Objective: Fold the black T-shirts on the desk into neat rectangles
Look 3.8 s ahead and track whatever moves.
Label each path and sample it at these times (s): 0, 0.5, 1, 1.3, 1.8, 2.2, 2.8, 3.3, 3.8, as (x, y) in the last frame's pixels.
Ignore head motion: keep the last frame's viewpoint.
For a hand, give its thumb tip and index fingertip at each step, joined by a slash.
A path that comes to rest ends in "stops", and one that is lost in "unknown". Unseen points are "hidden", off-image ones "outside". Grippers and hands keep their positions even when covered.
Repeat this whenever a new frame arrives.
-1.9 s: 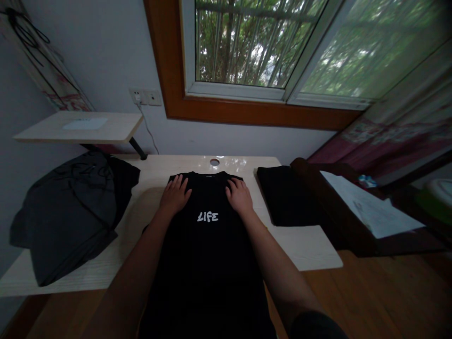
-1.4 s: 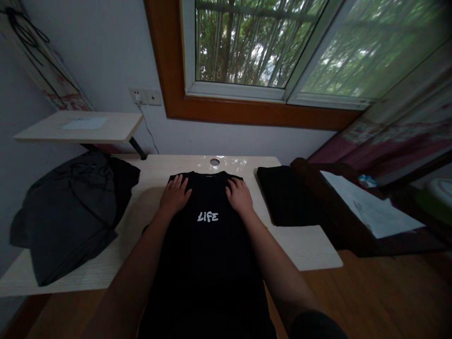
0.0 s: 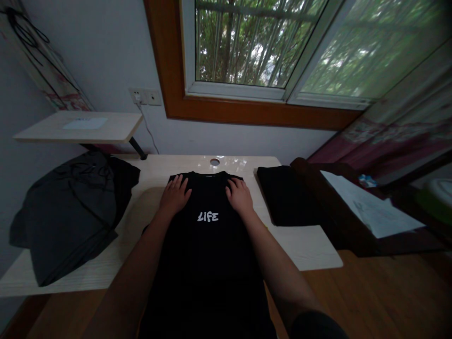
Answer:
black sleeveless T-shirt with white LIFE print: (206, 237) (207, 237) (199, 232) (197, 228) (196, 227) (197, 227) (196, 229) (200, 219) (203, 216)
left hand: (190, 190)/(187, 179) (188, 189)/(185, 179) (179, 182)/(175, 173) (177, 178)/(173, 169) (176, 176)/(173, 168) (175, 177)/(175, 170) (158, 186)/(154, 175) (163, 173)/(161, 166) (170, 176)/(170, 169)
right hand: (228, 188)/(228, 180) (224, 186)/(224, 178) (214, 178)/(214, 170) (211, 174)/(212, 167) (215, 171)/(215, 165) (230, 173)/(232, 169) (233, 188)/(233, 179) (236, 173)/(235, 166) (239, 175)/(238, 169)

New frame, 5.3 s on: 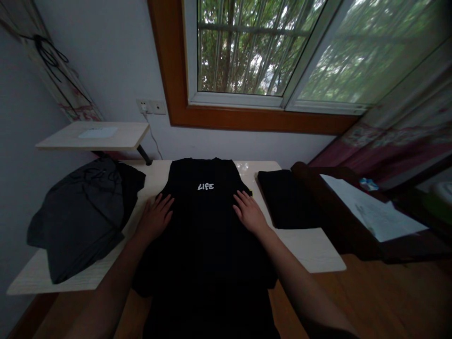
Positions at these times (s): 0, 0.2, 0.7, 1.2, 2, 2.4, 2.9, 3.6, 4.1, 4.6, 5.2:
left hand: (170, 213)/(174, 200) (171, 213)/(174, 200) (170, 213)/(173, 201) (168, 211)/(171, 201) (166, 209)/(168, 195) (173, 203)/(173, 194) (174, 197)/(173, 190) (171, 201)/(171, 193) (172, 204)/(172, 195) (181, 188)/(178, 180) (180, 185)/(179, 176)
right hand: (235, 206)/(234, 196) (237, 208)/(236, 198) (239, 209)/(237, 198) (240, 208)/(238, 198) (241, 205)/(240, 194) (240, 196)/(239, 189) (240, 194)/(240, 186) (241, 196)/(240, 189) (241, 197)/(241, 190) (233, 186)/(234, 179) (231, 184)/(233, 176)

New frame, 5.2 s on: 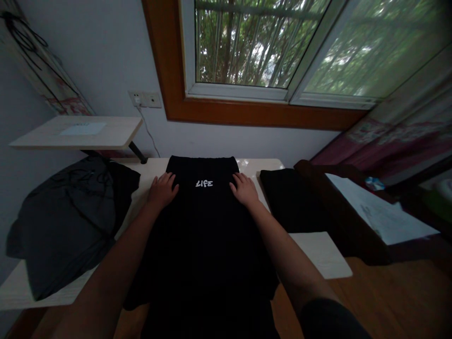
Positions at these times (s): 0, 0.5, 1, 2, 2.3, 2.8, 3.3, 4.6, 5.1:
left hand: (178, 186)/(176, 176) (171, 207)/(173, 194) (169, 209)/(172, 199) (169, 209)/(172, 200) (164, 203)/(164, 193) (169, 184)/(170, 178) (169, 177)/(170, 171) (164, 192)/(165, 181) (161, 208)/(162, 195)
right hand: (232, 184)/(233, 175) (241, 199)/(238, 190) (244, 198)/(242, 196) (246, 199)/(244, 193) (247, 195)/(245, 187) (242, 188)/(241, 182) (237, 179)/(236, 172) (242, 187)/(240, 179) (247, 199)/(246, 189)

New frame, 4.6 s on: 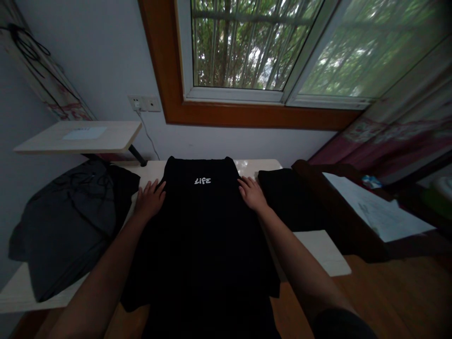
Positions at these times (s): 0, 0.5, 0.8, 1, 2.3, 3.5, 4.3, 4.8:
left hand: (164, 193)/(164, 183) (160, 210)/(162, 197) (158, 216)/(159, 202) (157, 217)/(158, 203) (156, 216)/(157, 204) (156, 216)/(157, 204) (160, 199)/(161, 191) (159, 201)/(166, 193)
right hand: (241, 188)/(238, 180) (246, 200)/(244, 189) (250, 206)/(247, 196) (251, 209)/(248, 198) (253, 224)/(251, 212) (257, 227)/(252, 213) (239, 197)/(238, 190) (240, 198)/(239, 190)

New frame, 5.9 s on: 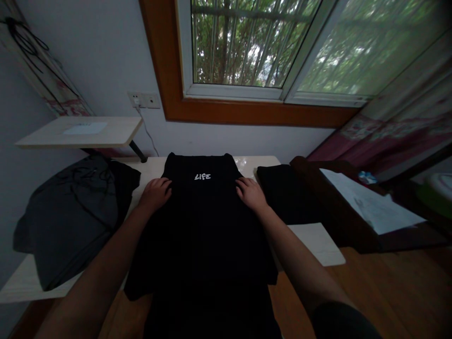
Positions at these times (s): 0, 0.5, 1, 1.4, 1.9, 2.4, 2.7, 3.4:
left hand: (170, 190)/(173, 182) (172, 188)/(173, 182) (168, 192)/(169, 184) (172, 181)/(174, 174) (173, 177)/(174, 169) (172, 175)/(173, 167) (170, 176)/(171, 168) (161, 194)/(161, 184)
right hand: (238, 188)/(236, 182) (237, 186)/(235, 179) (240, 186)/(240, 181) (235, 180)/(233, 174) (233, 176)/(232, 170) (230, 173)/(229, 167) (227, 172)/(227, 166) (242, 188)/(243, 178)

